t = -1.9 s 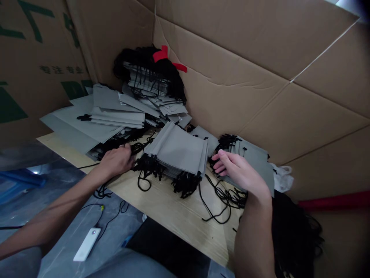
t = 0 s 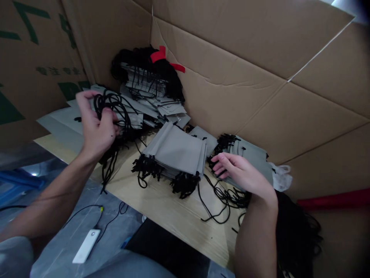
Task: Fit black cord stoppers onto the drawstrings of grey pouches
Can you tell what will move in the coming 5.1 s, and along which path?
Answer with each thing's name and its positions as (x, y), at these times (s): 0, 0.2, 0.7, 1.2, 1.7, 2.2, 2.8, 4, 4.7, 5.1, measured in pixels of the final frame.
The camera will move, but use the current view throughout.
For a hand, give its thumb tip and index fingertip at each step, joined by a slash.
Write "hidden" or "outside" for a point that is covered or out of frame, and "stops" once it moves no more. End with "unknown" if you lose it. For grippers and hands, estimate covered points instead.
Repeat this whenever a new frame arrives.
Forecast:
tangled bunch of black cords: (113, 124) (116, 130) (140, 127) hidden (240, 143) (237, 149) (231, 147) (229, 148) (230, 145) (233, 148)
straightened bunch of black cords: hidden hidden hidden hidden hidden hidden (342, 164) (318, 163) outside (260, 166)
left hand: (113, 108)/(103, 95) (115, 108)/(118, 120) unknown
right hand: (216, 153)/(210, 163) (215, 154)/(210, 164) (219, 153)/(215, 160) (253, 180)/(230, 157) (235, 150)/(239, 141) (236, 146)/(238, 146) (362, 152)/(360, 156) (355, 143)/(317, 153) outside (228, 157)/(238, 158)

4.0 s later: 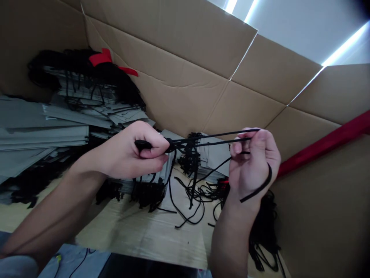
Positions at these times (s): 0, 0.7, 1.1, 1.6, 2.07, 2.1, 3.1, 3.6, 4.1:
tangled bunch of black cords: (165, 150) (158, 148) (165, 150) (165, 150) (157, 147) (157, 147) (165, 150) (152, 149) (161, 149)
straightened bunch of black cords: (246, 147) (286, 159) (202, 160) (199, 161) (229, 154) (235, 153) (197, 159) (272, 159) (193, 163)
left hand: (161, 161)/(135, 152) (164, 138)/(125, 146) (169, 149)/(143, 148) (171, 150)/(144, 149) (163, 149)/(137, 146) (162, 149)/(136, 146) (170, 153)/(148, 149) (154, 159)/(140, 148) (173, 160)/(151, 153)
right hand: (262, 125)/(245, 138) (315, 141)/(300, 148) (171, 159)/(183, 157) (171, 157)/(182, 157) (228, 134)/(224, 141) (237, 132)/(232, 139) (176, 158)/(183, 149) (301, 140)/(293, 157) (167, 163)/(177, 155)

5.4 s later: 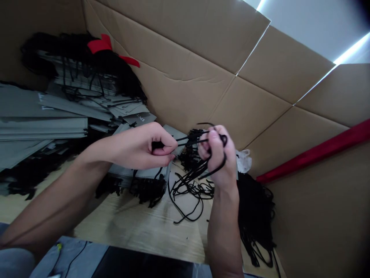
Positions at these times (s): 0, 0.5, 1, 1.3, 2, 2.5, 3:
tangled bunch of black cords: (161, 147) (155, 141) (162, 144) (160, 144) (165, 137) (153, 135) (166, 130)
straightened bunch of black cords: (209, 156) (284, 163) (203, 155) (208, 158) (241, 154) (237, 156) (250, 159)
left hand: (171, 157)/(151, 150) (165, 151)/(147, 140) (179, 153)/(154, 150) (176, 155)/(152, 151) (170, 140)/(177, 137) (171, 142)/(180, 133) (185, 120)/(176, 124)
right hand: (209, 130)/(207, 139) (331, 162)/(314, 171) (184, 145)/(188, 142) (203, 131)/(204, 138) (235, 133)/(233, 136) (238, 129)/(230, 140) (270, 125)/(246, 139)

